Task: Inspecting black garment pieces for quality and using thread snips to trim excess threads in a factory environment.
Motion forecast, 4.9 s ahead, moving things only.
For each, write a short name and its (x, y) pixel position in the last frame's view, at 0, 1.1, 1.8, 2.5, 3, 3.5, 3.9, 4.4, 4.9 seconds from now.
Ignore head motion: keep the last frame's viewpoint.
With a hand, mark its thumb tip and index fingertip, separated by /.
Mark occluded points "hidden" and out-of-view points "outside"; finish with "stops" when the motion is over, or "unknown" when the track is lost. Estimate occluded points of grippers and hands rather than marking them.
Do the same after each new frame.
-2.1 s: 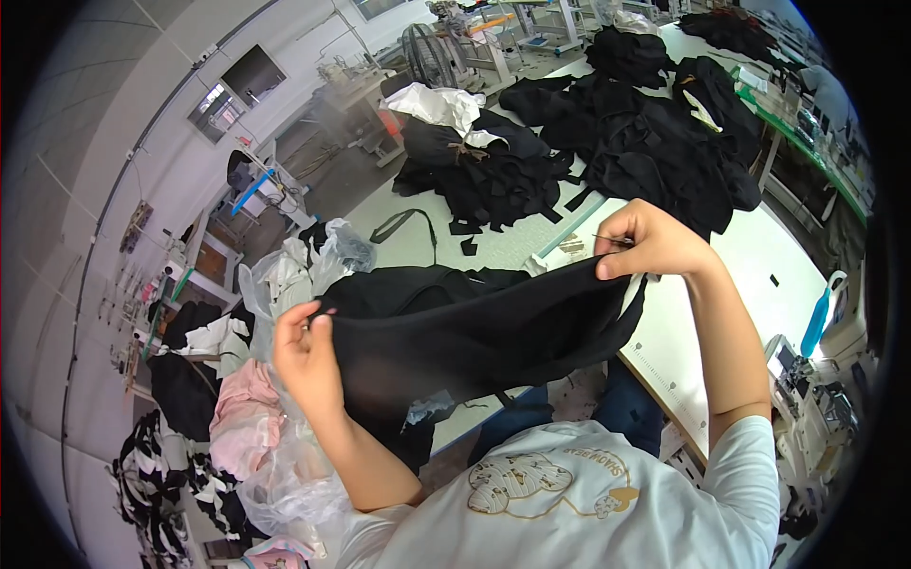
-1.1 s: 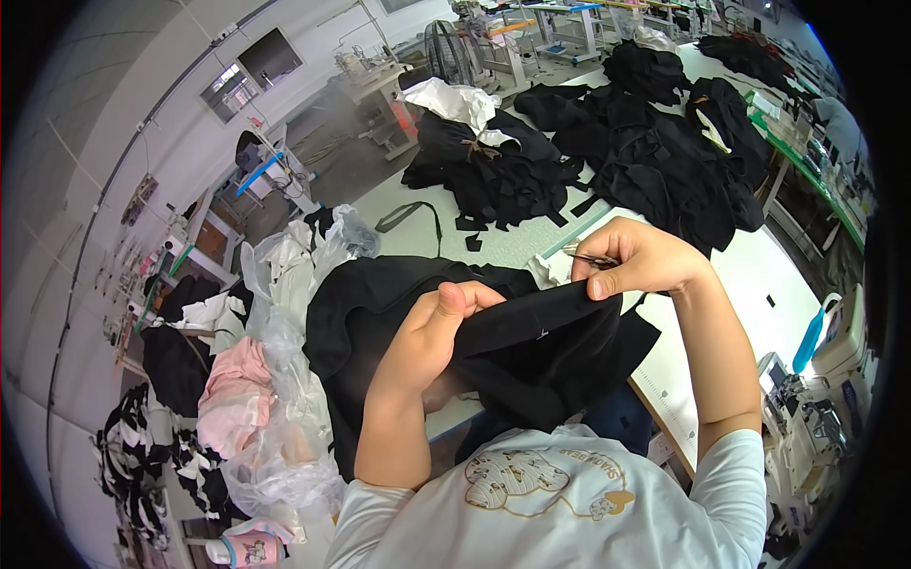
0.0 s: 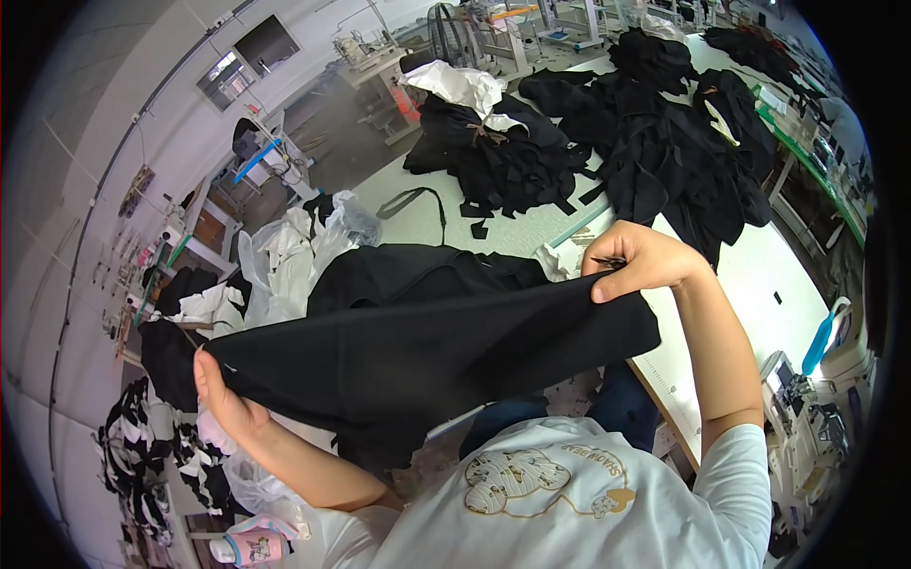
thread snips: (611, 263) (555, 434) (599, 315) (592, 274) (536, 297) (579, 293) (572, 326) (617, 300) (627, 276)
black garment piece: (427, 356) (322, 431) (450, 330) (428, 325) (415, 319) (393, 332) stops
black garment piece: (705, 206) (595, 251) (611, 247) (612, 242) (607, 248) (596, 246) (590, 255) (492, 330) (483, 336)
right hand: (593, 297)/(596, 290) (543, 428)/(531, 414) (584, 319)/(588, 311) (577, 280)/(582, 265) (544, 294)/(544, 307) (568, 302)/(568, 297) (552, 345)/(555, 336) (606, 311)/(611, 301) (612, 290)/(617, 285)

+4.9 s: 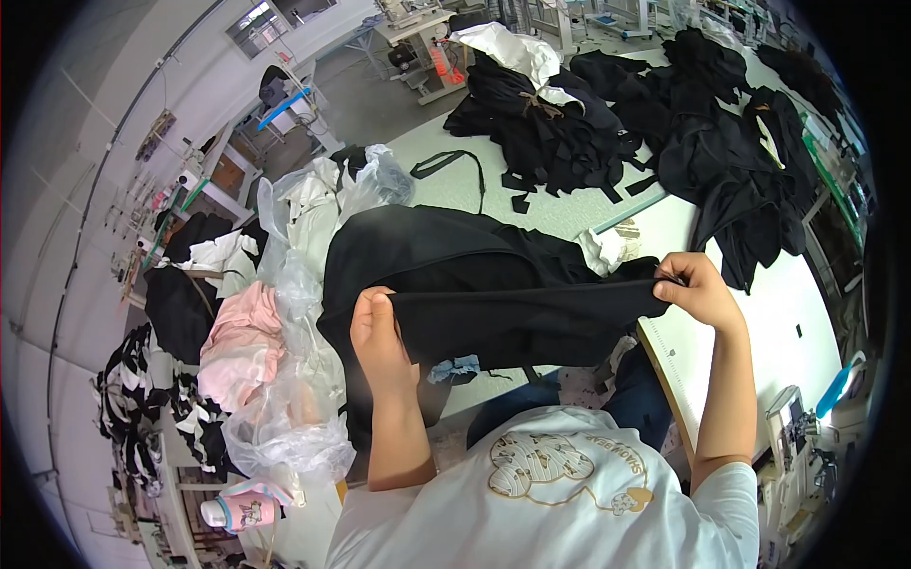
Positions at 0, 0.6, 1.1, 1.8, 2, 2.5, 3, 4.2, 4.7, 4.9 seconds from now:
thread snips: (675, 280) (656, 268) (670, 283) (686, 275) (680, 273) (635, 309) (637, 389) (655, 299) (596, 290) (595, 290)
black garment piece: (520, 320) (587, 316) (581, 343) (484, 344) (468, 341) (507, 337) (380, 424) (520, 274) stops
black garment piece: hidden hidden hidden (751, 229) (751, 229) (751, 229) (705, 288) (704, 269) (696, 264) (695, 262)
left hand: (378, 290)/(393, 293) (507, 283)/(502, 254) (500, 299)/(508, 303) (254, 320)/(269, 301) (240, 319)/(249, 303) (524, 351)/(518, 333) (373, 317)/(351, 291) (592, 291)/(613, 279) (592, 295)/(611, 258) (595, 295)/(611, 256)
right hand: (658, 292)/(664, 288) (632, 289)/(634, 288) (651, 318)/(650, 309) (666, 312)/(675, 300) (657, 305)/(665, 296) (612, 309)/(618, 295) (632, 384)/(629, 370) (635, 293)/(638, 289) (603, 292)/(592, 301) (604, 293)/(596, 294)

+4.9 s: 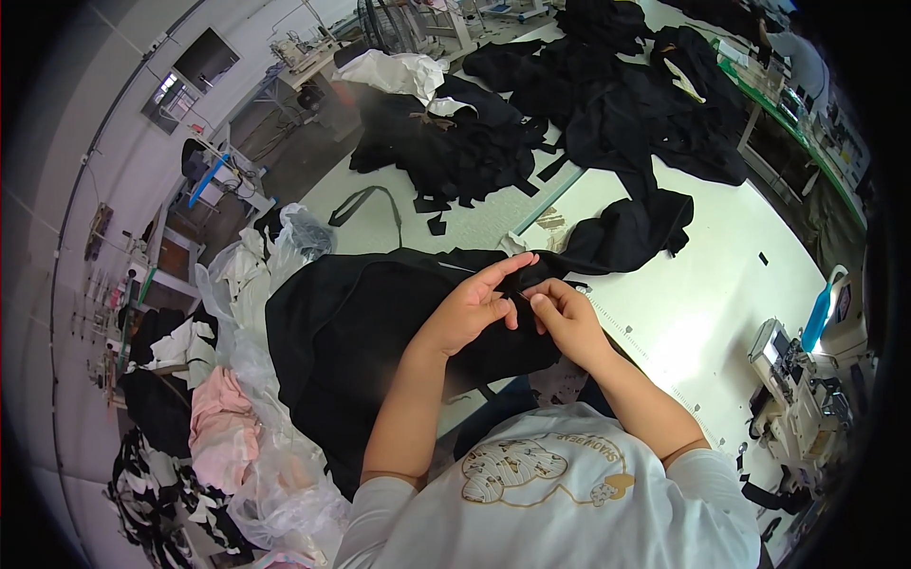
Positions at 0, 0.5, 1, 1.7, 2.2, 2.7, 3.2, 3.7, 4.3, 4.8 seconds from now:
thread snips: (524, 296) (563, 298) (580, 289) (616, 284) (607, 277) (576, 319) (582, 407) (527, 388) (552, 273) (561, 274)
black garment piece: (391, 334) (359, 343) (359, 343) (359, 343) (359, 343) (359, 343) (359, 343) (359, 343) hidden hidden
black garment piece: (623, 236) (621, 238) (524, 329) (493, 345) (485, 391) (393, 424) (297, 561) (264, 456) (400, 329) (388, 316)
black garment piece: (615, 138) (615, 138) (615, 138) (615, 138) (615, 138) (615, 138) (615, 138) (615, 138) (615, 138) (585, 233)
left hand: (519, 306)/(530, 259) (518, 310)/(522, 269) (437, 287)/(445, 291) (372, 337)/(363, 314) (346, 352)/(345, 347) (224, 416)/(219, 407) (252, 506)/(217, 483) (230, 396)/(199, 393) (318, 307)/(308, 304) (514, 292)/(514, 284)
right hand: (533, 298)/(527, 300) (549, 300)/(549, 290) (560, 306)/(572, 294) (594, 323)/(595, 304) (588, 315)/(587, 308) (569, 331)/(558, 315) (532, 399)/(532, 387) (524, 381)/(507, 368) (539, 276)/(541, 277) (539, 294)/(536, 273)

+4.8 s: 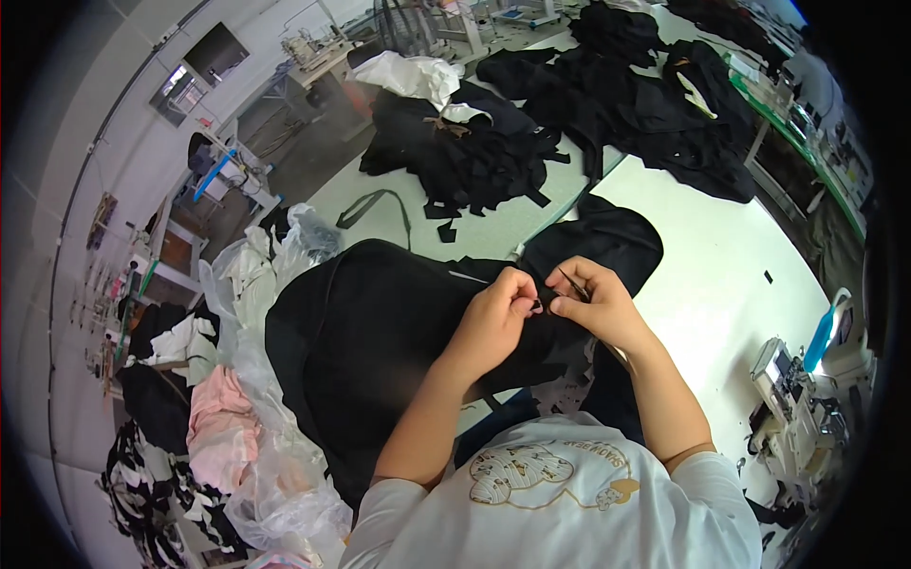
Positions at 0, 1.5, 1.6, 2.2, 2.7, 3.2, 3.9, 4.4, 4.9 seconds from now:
thread snips: (575, 289) (534, 309) (526, 313) (520, 326) (577, 267) (697, 248) (620, 275) (631, 299) (648, 305)
black garment piece: (601, 249) (623, 275) (622, 275) (651, 282) (513, 336) (513, 340) (566, 342) (549, 418) (442, 524)
left hand: (527, 305)/(528, 297) (475, 360)/(485, 352) (465, 360)/(473, 355) (474, 344)/(469, 336) (401, 310)/(411, 336) (333, 315)/(352, 319) (527, 330)/(507, 276) (429, 370)/(439, 357) (219, 426)/(238, 408)
right hand: (553, 308)/(550, 287) (526, 329)/(510, 312) (517, 342)/(501, 321) (503, 341)/(506, 324) (568, 275)/(567, 259) (675, 260)/(670, 252) (602, 307)/(594, 297) (620, 342)/(613, 323) (639, 348)/(634, 327)

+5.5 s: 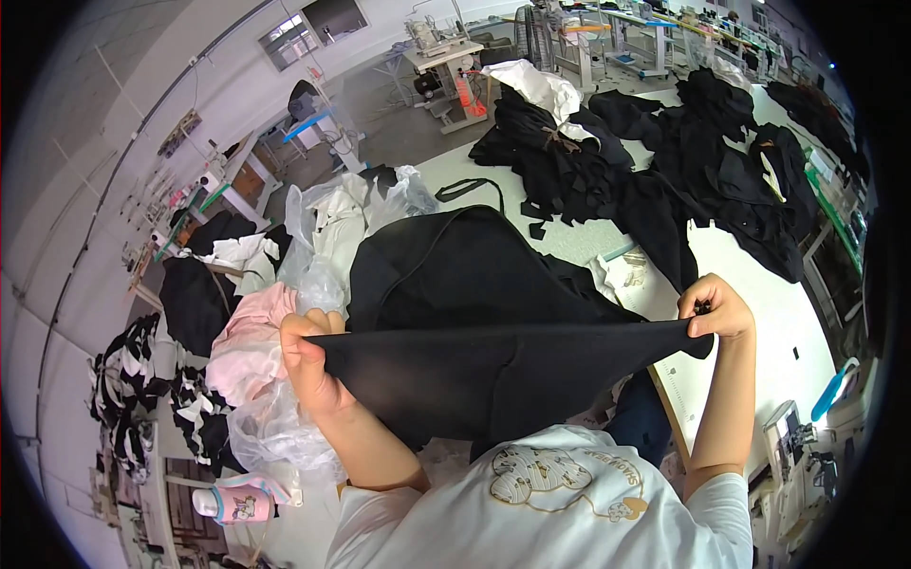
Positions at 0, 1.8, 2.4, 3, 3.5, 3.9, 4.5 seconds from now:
thread snips: (702, 307) (671, 372) (649, 310) (617, 308) (653, 352) (638, 312) (667, 338)
black garment piece: (491, 377) (361, 334) (465, 298) (462, 292) (486, 310) stops
black garment piece: (658, 220) (658, 220) (657, 266) (660, 269) (660, 273) (659, 275) (663, 291)
left hand: (304, 346)/(315, 343) (295, 289)/(292, 280) (596, 305)/(601, 289) (598, 299)/(618, 276) (592, 318)/(599, 306) (559, 400)/(572, 398) (633, 388)/(631, 380)
right hand: (690, 337)/(686, 325) (647, 372)/(653, 361) (635, 310)/(628, 298) (623, 307)/(605, 322) (645, 343)/(628, 348) (628, 316)/(621, 305) (657, 332)/(661, 326)

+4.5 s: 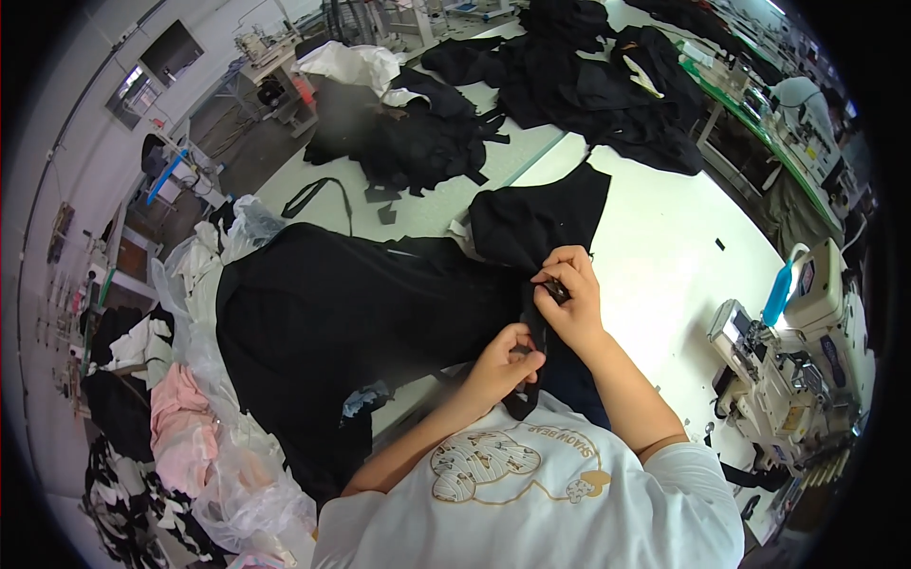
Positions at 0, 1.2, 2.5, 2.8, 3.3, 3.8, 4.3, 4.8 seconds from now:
thread snips: (555, 289) (476, 76) (517, 21) outside (396, 15) (524, 66) (557, 84) (492, 178)
black garment piece: (538, 235) (424, 347) (222, 257) (244, 222) (472, 262) (280, 269) (205, 342) (287, 352)
left hand: (538, 352)/(534, 342) (330, 29)/(379, 91) (59, 243)/(85, 230) (99, 244)/(113, 236) (349, 125)/(374, 81) (153, 231)/(177, 227) (69, 355)/(75, 346) (174, 340)/(170, 357)
right hand: (542, 286)/(544, 279) (412, 220)/(394, 157) (511, 94)/(521, 77) (533, 36)/(541, 29) (363, 126)/(401, 100) (505, 145)/(528, 122) (535, 149)/(547, 137) (447, 217)/(462, 214)

